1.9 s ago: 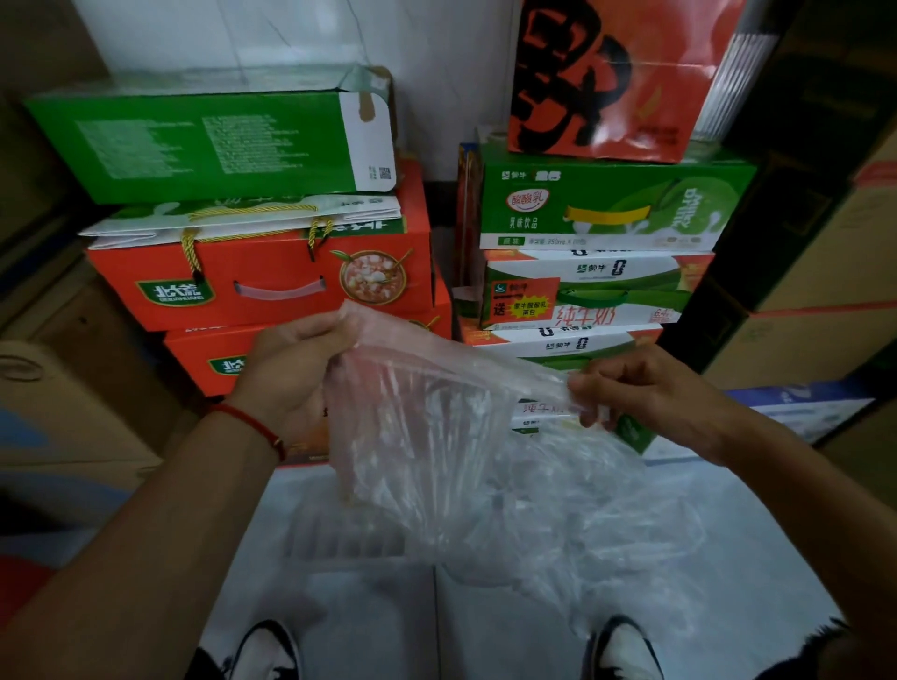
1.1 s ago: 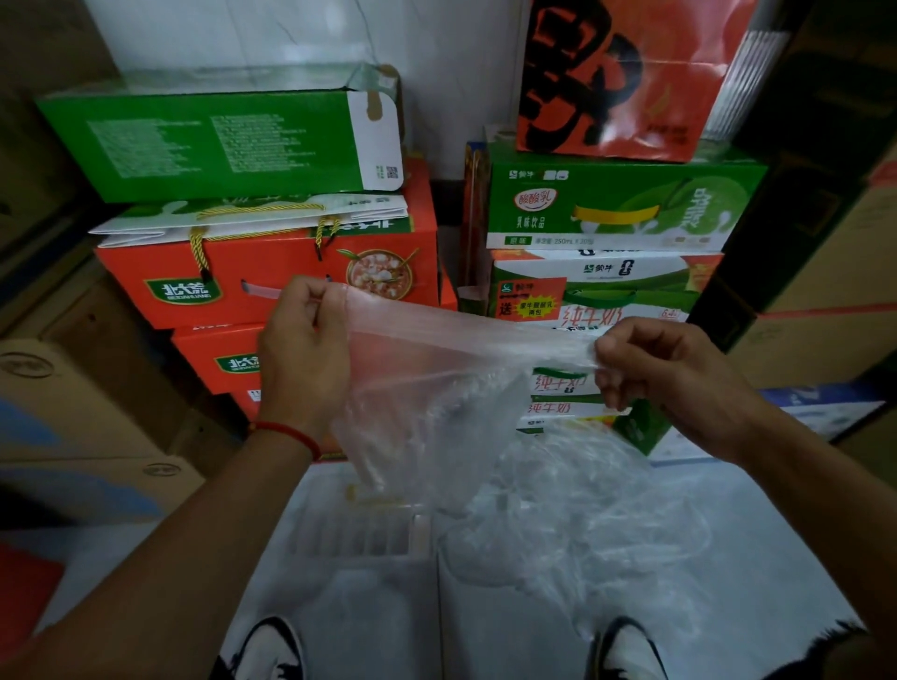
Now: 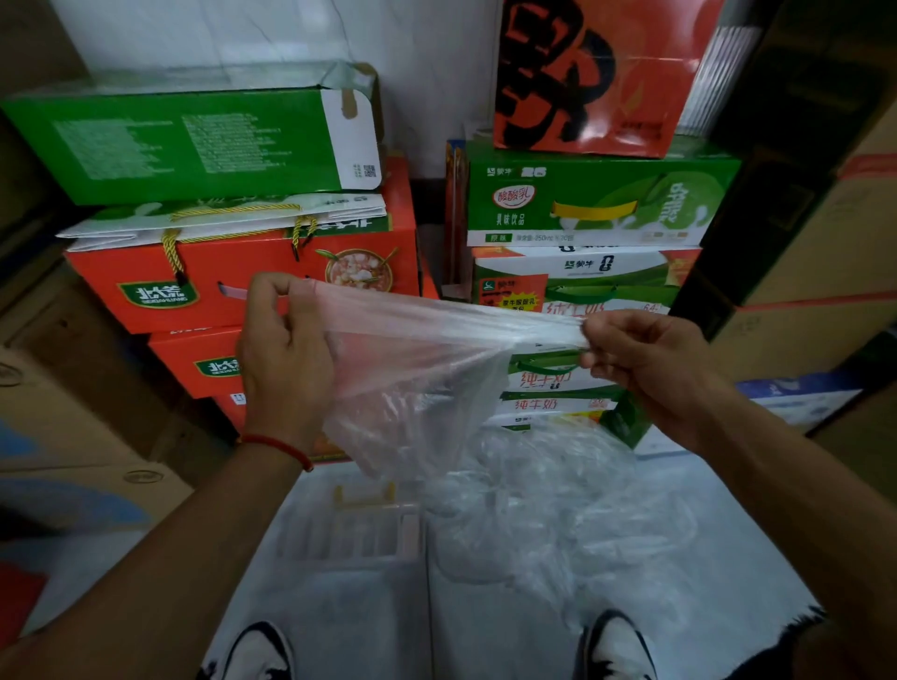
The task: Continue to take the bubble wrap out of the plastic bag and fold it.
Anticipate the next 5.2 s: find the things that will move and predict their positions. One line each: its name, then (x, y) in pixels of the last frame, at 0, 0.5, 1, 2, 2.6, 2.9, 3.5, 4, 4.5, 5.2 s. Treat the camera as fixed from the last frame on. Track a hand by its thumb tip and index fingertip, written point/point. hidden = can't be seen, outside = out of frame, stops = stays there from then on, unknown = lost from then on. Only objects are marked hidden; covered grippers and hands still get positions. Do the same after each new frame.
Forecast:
thin translucent plastic bag: (418, 362) (442, 375) (486, 422) (481, 439) (428, 391) (426, 395) (400, 413) (426, 415) (451, 436) (430, 392)
left hand: (301, 277)/(311, 298) (333, 282)/(344, 309) (458, 388)/(441, 359) (439, 364)/(446, 367) (373, 315)/(381, 326) (366, 316)/(378, 319) (331, 307)/(332, 321) (308, 294)/(327, 316) (387, 378)/(366, 345) (344, 333)/(338, 323)
right hand: (589, 327)/(584, 331) (598, 293)/(608, 282) (505, 351)/(500, 339) (491, 375)/(485, 367) (555, 320)/(512, 374) (532, 341)/(492, 376) (535, 350)/(537, 430) (549, 357)/(577, 429) (572, 331)/(590, 399) (582, 366)/(582, 418)

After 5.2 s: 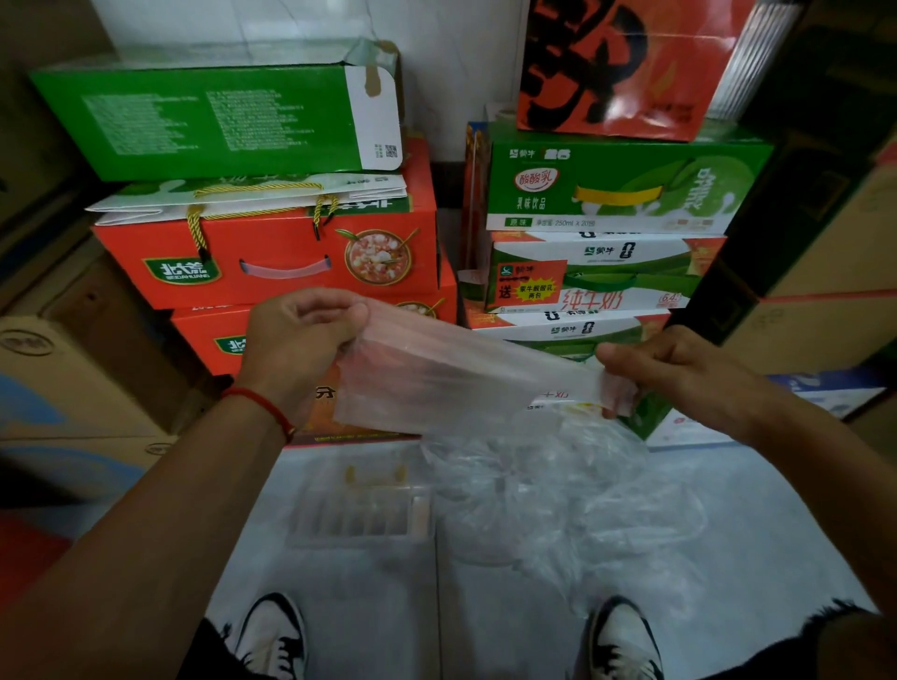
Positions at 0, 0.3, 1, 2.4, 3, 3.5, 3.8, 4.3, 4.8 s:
thin translucent plastic bag: (448, 372) (433, 364) (441, 378) (486, 375) (496, 353) (489, 340) (487, 351) (496, 384) (499, 423)
left hand: (364, 312)/(358, 302) (344, 298)/(343, 300) (336, 246)/(345, 260) (417, 346)/(431, 344) (415, 325)/(414, 305) (411, 320)/(410, 287) (405, 322)/(413, 308) (404, 337)/(408, 331) (457, 377)/(462, 384)
right hand: (603, 349)/(601, 401) (596, 340)/(596, 350) (603, 309)/(605, 329) (549, 342)/(540, 367) (572, 314)/(583, 273) (565, 316)/(566, 282) (550, 329)/(557, 320) (559, 320)/(546, 336) (537, 365)/(535, 378)

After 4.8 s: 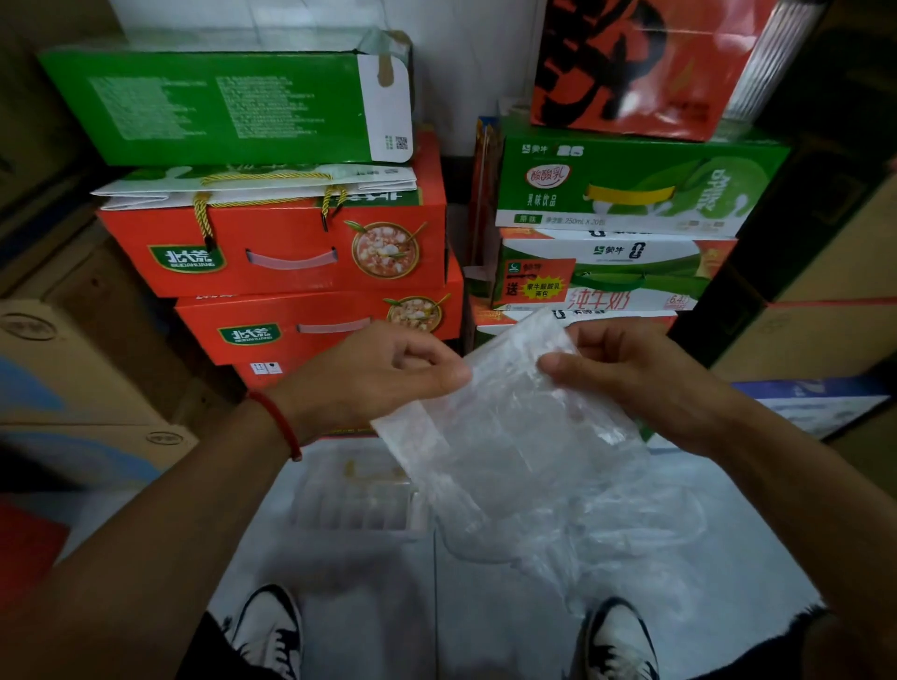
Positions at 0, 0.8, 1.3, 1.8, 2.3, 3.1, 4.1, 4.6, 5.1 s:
thin translucent plastic bag: (507, 421) (483, 366) (484, 369) (489, 381) (504, 426) (501, 387) (510, 380) (520, 377) (496, 357)
left hand: (467, 373)/(471, 380) (426, 330)/(401, 316) (437, 345)/(441, 319) (437, 351)/(441, 351) (480, 373)/(483, 356) (465, 357)/(463, 316) (480, 341)/(485, 350) (483, 356)/(501, 377) (456, 341)/(473, 351)
right hand: (548, 363)/(545, 376) (534, 336)/(561, 291) (544, 357)/(540, 335) (546, 347)/(550, 355) (479, 388)/(481, 372) (513, 348)/(518, 343) (499, 342)/(495, 322) (514, 343)/(513, 327) (505, 361)/(505, 335)

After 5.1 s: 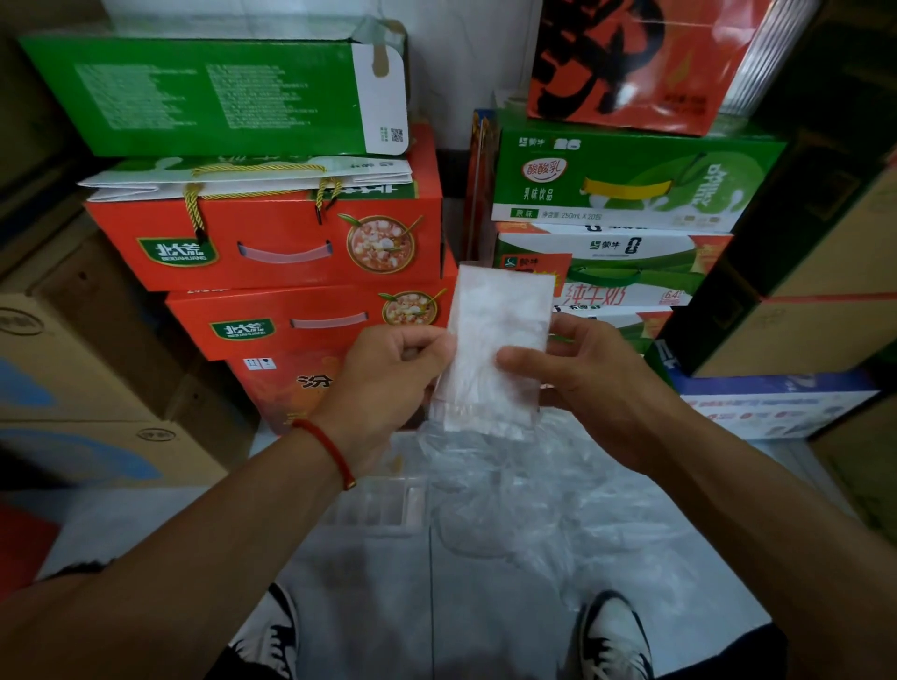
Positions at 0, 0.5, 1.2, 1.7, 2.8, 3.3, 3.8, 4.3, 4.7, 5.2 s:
thin translucent plastic bag: (493, 352) (486, 339) (496, 363) (510, 350) (486, 306) (471, 300) (474, 310) (464, 313) (466, 315) (483, 313)
left hand: (453, 335)/(470, 346) (459, 350)/(461, 349) (439, 348)/(463, 343) (468, 332)/(489, 342) (448, 267)/(458, 308) (430, 251)/(441, 288) (410, 246)/(451, 286) (416, 251)/(426, 296) (413, 246)/(422, 294) (437, 246)/(444, 300)
right hand: (502, 356)/(503, 330) (519, 345)/(511, 340) (542, 315)/(507, 321) (501, 343)/(521, 301) (484, 255)/(497, 320) (520, 225)/(470, 281) (458, 267)/(460, 278) (461, 253)/(474, 317) (505, 248)/(505, 324) (467, 280)/(467, 277)

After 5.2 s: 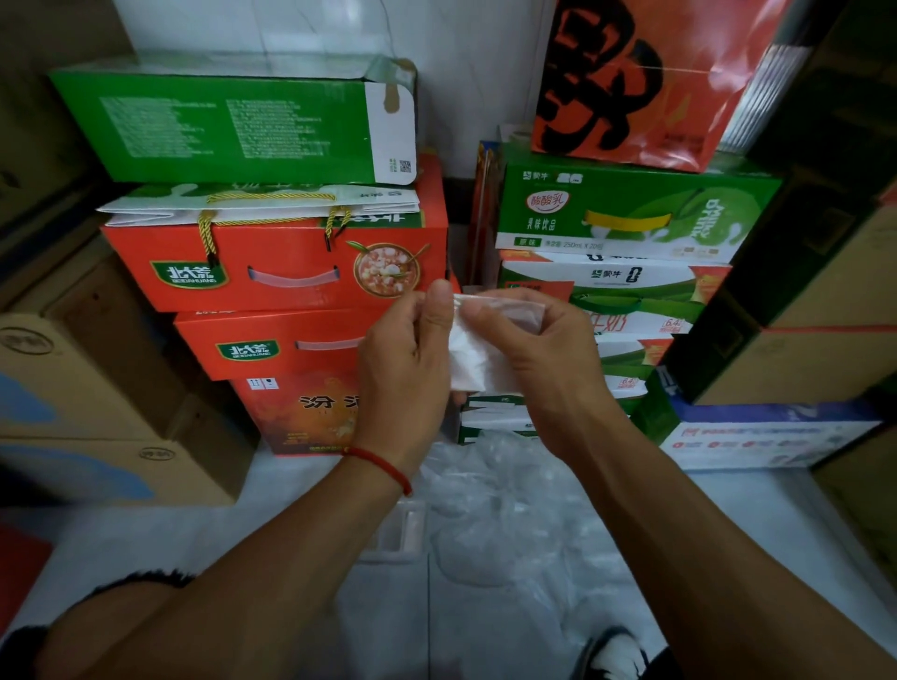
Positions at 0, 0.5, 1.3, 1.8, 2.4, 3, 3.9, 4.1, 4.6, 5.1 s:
thin translucent plastic bag: (486, 344) (492, 345) (492, 343) (495, 355) (503, 363) (497, 360) (501, 343) (489, 344) (472, 325) (485, 323)
left hand: (443, 280)/(449, 331) (454, 304)/(457, 323) (470, 307)/(479, 316) (494, 326)/(498, 319) (485, 314)/(515, 324) (525, 391)/(539, 393) (462, 303)/(473, 342) (451, 299)/(460, 340) (425, 282)/(435, 324) (449, 285)/(472, 319)
right hand: (471, 312)/(471, 308) (514, 312)/(504, 313) (524, 311)/(512, 313) (515, 321)/(498, 301) (512, 327)/(505, 313) (506, 330)/(502, 328) (478, 321)/(492, 331) (477, 308)/(476, 338) (505, 289)/(488, 334) (478, 320)/(472, 322)

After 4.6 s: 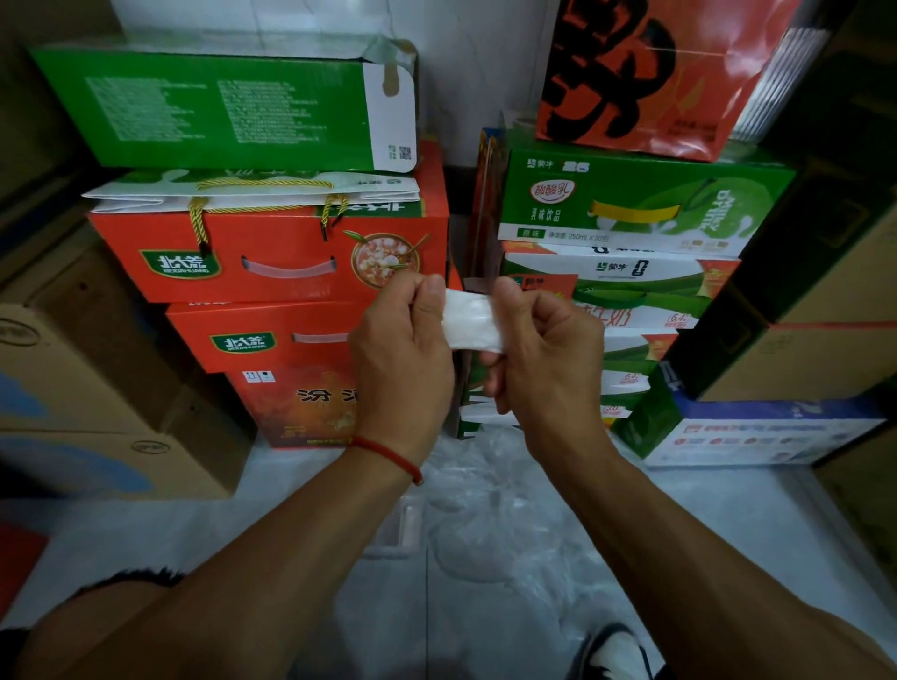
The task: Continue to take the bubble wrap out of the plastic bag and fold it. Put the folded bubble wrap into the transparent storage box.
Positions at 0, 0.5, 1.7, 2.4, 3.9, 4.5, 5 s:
thin translucent plastic bag: (475, 320) (488, 317) (481, 313) (492, 339) (489, 325) (484, 327) (445, 385)
left hand: (426, 274)/(436, 318) (451, 277)/(475, 314) (442, 331)/(461, 317) (470, 343)/(478, 336) (456, 310)/(469, 322) (452, 323)/(462, 329) (426, 398)/(415, 414)
right hand: (509, 282)/(491, 329) (481, 315)/(475, 317) (543, 313)/(509, 299) (507, 337)/(502, 330) (517, 315)/(510, 330) (526, 314)/(514, 316) (478, 366)/(472, 379)

